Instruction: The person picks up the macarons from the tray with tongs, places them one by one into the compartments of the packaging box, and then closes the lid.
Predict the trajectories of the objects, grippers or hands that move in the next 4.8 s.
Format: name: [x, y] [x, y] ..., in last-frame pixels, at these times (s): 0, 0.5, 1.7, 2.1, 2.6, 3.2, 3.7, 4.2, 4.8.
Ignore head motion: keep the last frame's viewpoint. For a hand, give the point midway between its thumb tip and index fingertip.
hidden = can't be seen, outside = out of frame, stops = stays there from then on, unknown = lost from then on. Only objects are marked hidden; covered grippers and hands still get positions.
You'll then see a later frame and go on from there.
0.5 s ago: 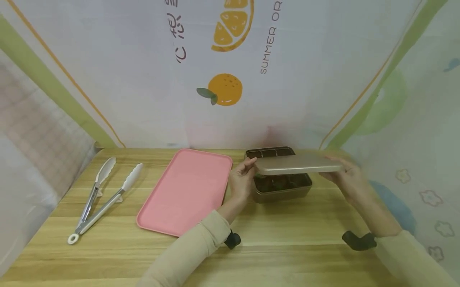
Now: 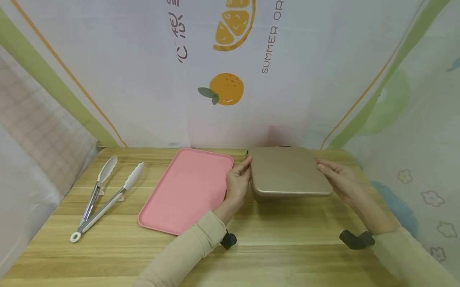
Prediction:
gold square tin lid: [287, 170] [287, 170] [281, 164] [279, 164] stops
right hand: [315, 164] [311, 161] [300, 156] [299, 157] stops

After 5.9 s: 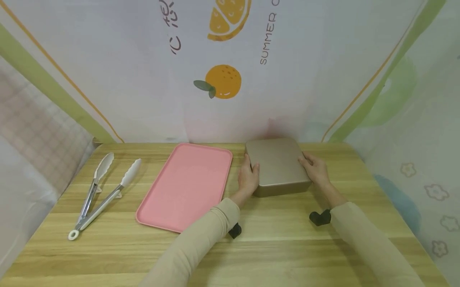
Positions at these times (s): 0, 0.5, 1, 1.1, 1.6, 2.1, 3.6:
left hand: [248, 159] [245, 149] [243, 145] stops
right hand: [299, 154] [301, 149] [296, 143] stops

